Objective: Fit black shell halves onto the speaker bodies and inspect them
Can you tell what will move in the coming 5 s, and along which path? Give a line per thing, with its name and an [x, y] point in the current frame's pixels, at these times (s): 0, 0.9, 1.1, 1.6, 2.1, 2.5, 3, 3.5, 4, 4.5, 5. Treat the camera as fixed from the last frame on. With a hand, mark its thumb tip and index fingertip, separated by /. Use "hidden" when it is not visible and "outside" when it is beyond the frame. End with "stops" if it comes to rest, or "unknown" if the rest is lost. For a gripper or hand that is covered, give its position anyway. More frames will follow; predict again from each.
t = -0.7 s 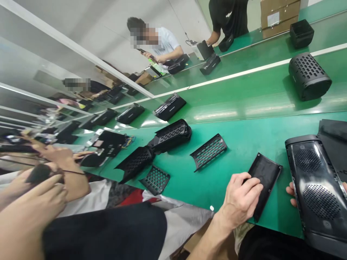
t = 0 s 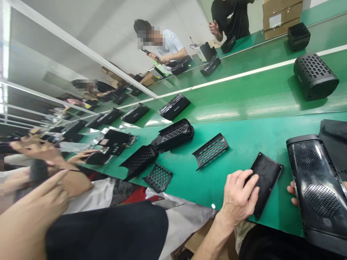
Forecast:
black speaker body: hidden [321, 191] [323, 187] [312, 173] [290, 172] [267, 171] [246, 188] [247, 180] [238, 163] [247, 169] [251, 167]
black curved shell half: [264, 184] [268, 189] [266, 193] [250, 188] [235, 185] [232, 186] [217, 200] hidden hidden hidden hidden
left hand: [253, 185]/[256, 175] [257, 178]/[260, 175] [257, 180]/[258, 179] [237, 181]/[245, 169] [221, 174]/[248, 168] [221, 172]/[242, 156] [211, 193]/[226, 155] [216, 188]/[232, 150] [213, 179]/[220, 145] [212, 180]/[222, 141] [262, 175]/[225, 161]

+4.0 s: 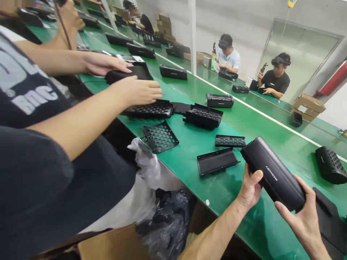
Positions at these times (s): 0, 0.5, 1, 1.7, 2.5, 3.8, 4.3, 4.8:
black speaker body: [274, 174] [280, 182] [286, 180] [279, 195] [277, 195] [290, 147] [295, 144] [295, 144]
black curved shell half: hidden hidden hidden [284, 209] [282, 194] [293, 141] [298, 140] [298, 140]
black curved shell half: [217, 162] [217, 162] [217, 162] [217, 162] [217, 162] [218, 164] [241, 187] [257, 208]
left hand: [261, 172]/[257, 155] [265, 172]/[262, 153] [283, 194]/[281, 165] [264, 194]/[257, 163] [263, 173]/[256, 162] [208, 154]/[209, 160] [230, 176]/[231, 182] [249, 188]/[246, 195]
right hand: [278, 200]/[298, 178] [289, 206]/[301, 188] [297, 204]/[307, 176] [308, 217]/[307, 189] [304, 202]/[293, 192] [299, 145]/[295, 151] [283, 167]/[278, 170] [274, 193]/[268, 196]

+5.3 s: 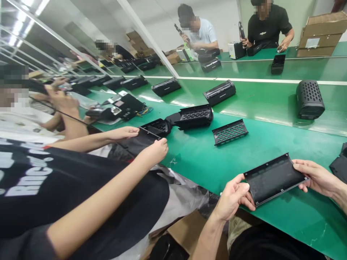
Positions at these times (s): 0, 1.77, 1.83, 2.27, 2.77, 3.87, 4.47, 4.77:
black speaker body: [220, 93] [213, 92] [215, 92] [236, 94] hidden [215, 234] [242, 184] [262, 197]
black curved shell half: [274, 180] hidden hidden hidden [220, 176] hidden hidden hidden
right hand: [291, 167]/[288, 169] [214, 96]/[215, 89] [208, 95]/[208, 87] [246, 97]/[247, 92] unknown

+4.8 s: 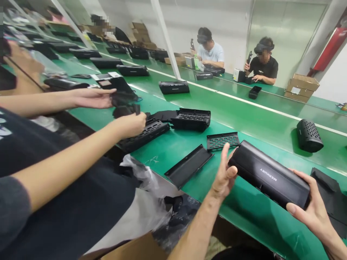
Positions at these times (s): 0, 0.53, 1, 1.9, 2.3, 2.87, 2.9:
black speaker body: [269, 177] [275, 173] [272, 175] [271, 175] [269, 173] [271, 180] [270, 179]
left hand: [239, 170]/[235, 143] [243, 169]/[247, 151] unknown
right hand: [286, 199]/[294, 172] [301, 206]/[304, 161] [290, 190]/[276, 161] [296, 196]/[295, 165] [293, 186]/[291, 165] [291, 173]/[286, 169] [291, 173]/[286, 169]

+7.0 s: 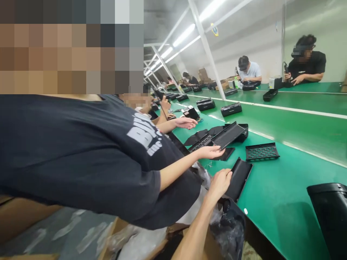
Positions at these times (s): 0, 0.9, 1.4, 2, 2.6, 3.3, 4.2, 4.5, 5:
black curved shell half: [237, 179] [293, 230] [296, 235] [296, 234] [296, 236] [298, 243] [298, 245] [298, 242] [299, 242]
left hand: [230, 173]/[234, 176] [281, 208]/[284, 212] [288, 231]/[289, 214] [282, 242]/[282, 216] [284, 240]/[284, 217] [285, 243]/[283, 219] unknown

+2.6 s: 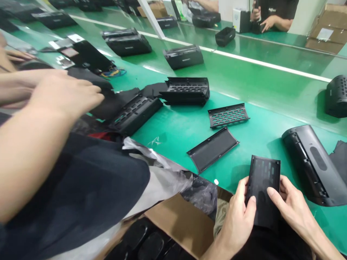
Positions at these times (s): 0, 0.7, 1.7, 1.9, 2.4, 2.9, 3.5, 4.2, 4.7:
black curved shell half: [264, 191] [265, 195] [265, 198] [266, 196] [266, 195] [268, 194] [266, 187] stops
right hand: [268, 187]/[266, 181] [273, 174]/[274, 184] [271, 175]/[273, 184] [275, 173]/[272, 182] [275, 173]/[271, 179] [278, 171]/[274, 181] [273, 190]/[267, 188] [275, 187]/[276, 195] [278, 191]/[280, 197]

